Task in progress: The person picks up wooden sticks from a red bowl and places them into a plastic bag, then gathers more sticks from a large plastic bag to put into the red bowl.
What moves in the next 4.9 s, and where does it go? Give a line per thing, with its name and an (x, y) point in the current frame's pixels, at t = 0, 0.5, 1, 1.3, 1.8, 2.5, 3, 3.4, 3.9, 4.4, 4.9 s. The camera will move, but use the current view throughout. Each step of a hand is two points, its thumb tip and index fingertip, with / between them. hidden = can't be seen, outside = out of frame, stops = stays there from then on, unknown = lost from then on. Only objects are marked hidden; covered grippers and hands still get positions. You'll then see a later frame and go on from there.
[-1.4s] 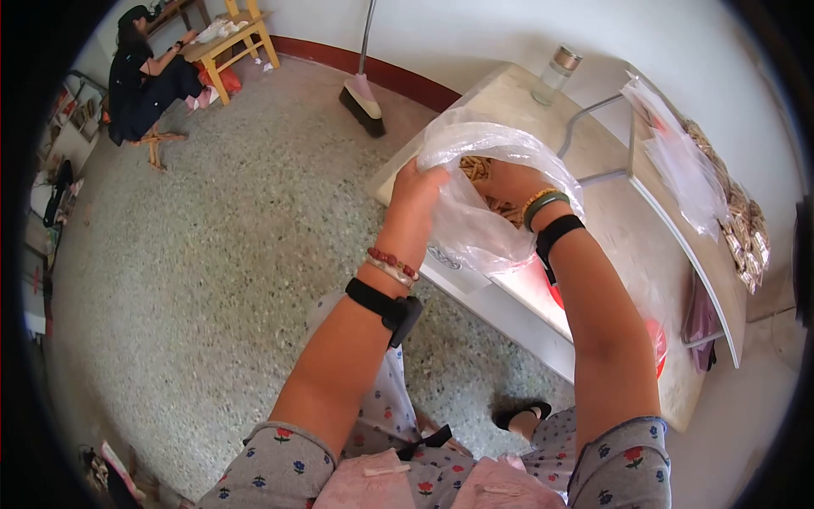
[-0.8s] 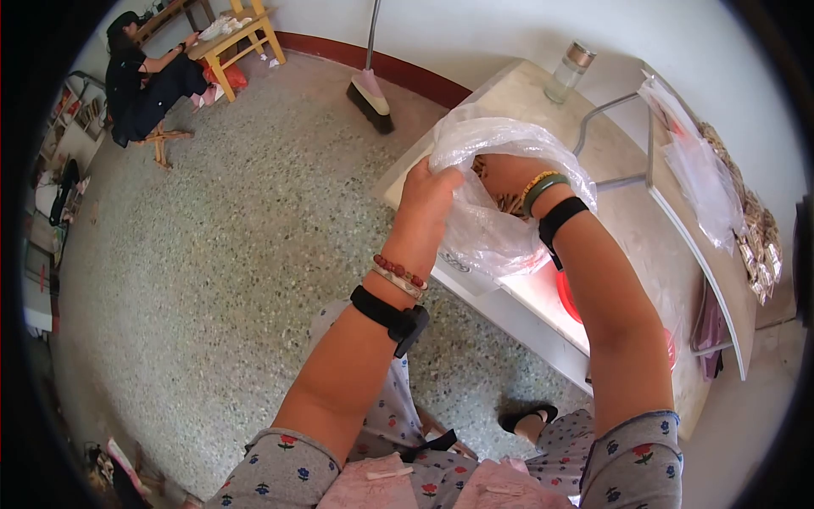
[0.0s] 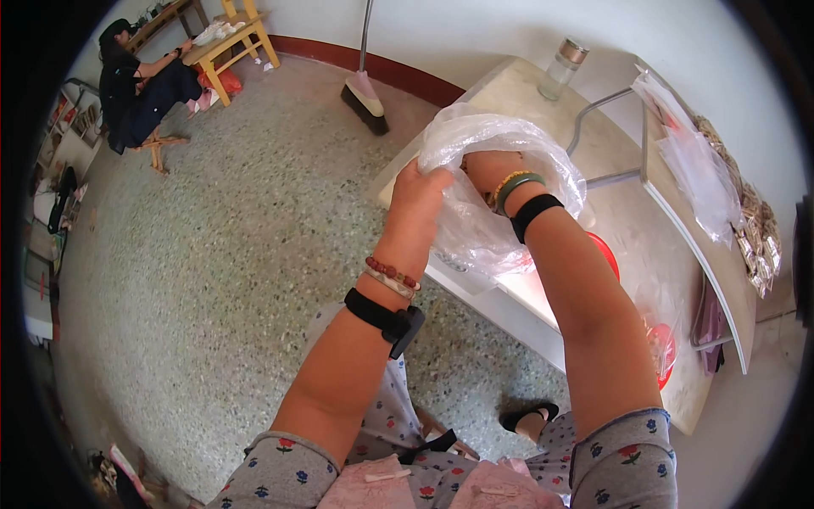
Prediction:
large translucent plastic bag: (499, 188) (500, 199) (512, 201) (521, 202) (516, 204) (515, 206) (523, 206) (521, 205) (518, 209) (513, 208) (512, 206)
handful of wooden sticks: hidden hidden (533, 186) (543, 181) (547, 191) (600, 224) (620, 270) (586, 278) (574, 293) stops
left hand: (449, 173)/(451, 153) (451, 177)/(455, 153) (471, 179)/(475, 159) (485, 160)/(486, 148) (475, 155)/(480, 148) (470, 153)/(477, 155) (466, 152)/(474, 151) (467, 151)/(473, 150) (475, 160)/(480, 163) (473, 165)/(476, 168) (467, 159)/(469, 159)
right hand: (466, 167)/(469, 151) (482, 182)/(477, 169) (520, 163)/(523, 156) (545, 151)/(540, 154) (556, 158)/(541, 164) (627, 199)/(594, 190) (637, 254)/(621, 246) (592, 270)/(591, 260) (595, 228)/(581, 217) (506, 224)/(500, 186) (490, 207)/(479, 183)

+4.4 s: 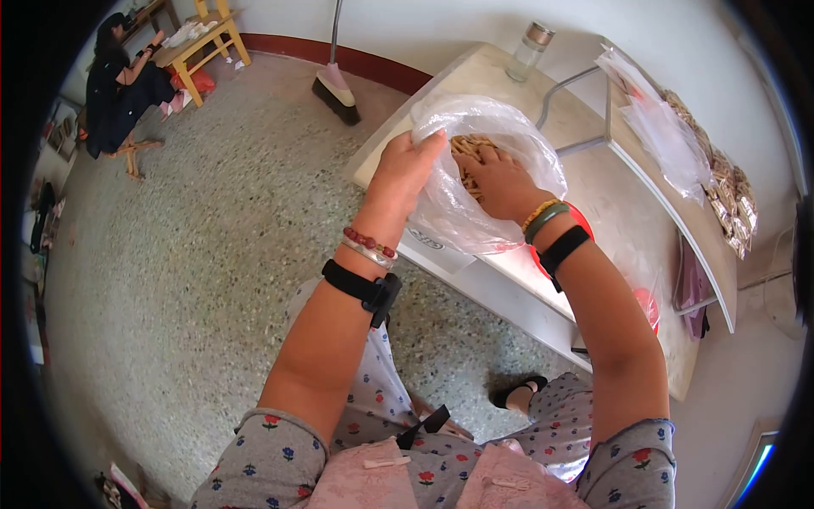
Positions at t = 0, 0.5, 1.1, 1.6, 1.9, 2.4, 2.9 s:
handful of wooden sticks: hidden hidden hidden (475, 166) (507, 169) (513, 156) (515, 157)
right hand: (478, 193)/(470, 157) (461, 178)/(450, 156) (462, 183)/(450, 168) (478, 183)/(465, 165) (506, 163)/(511, 153) (502, 119)/(498, 124) (521, 127)/(512, 133)

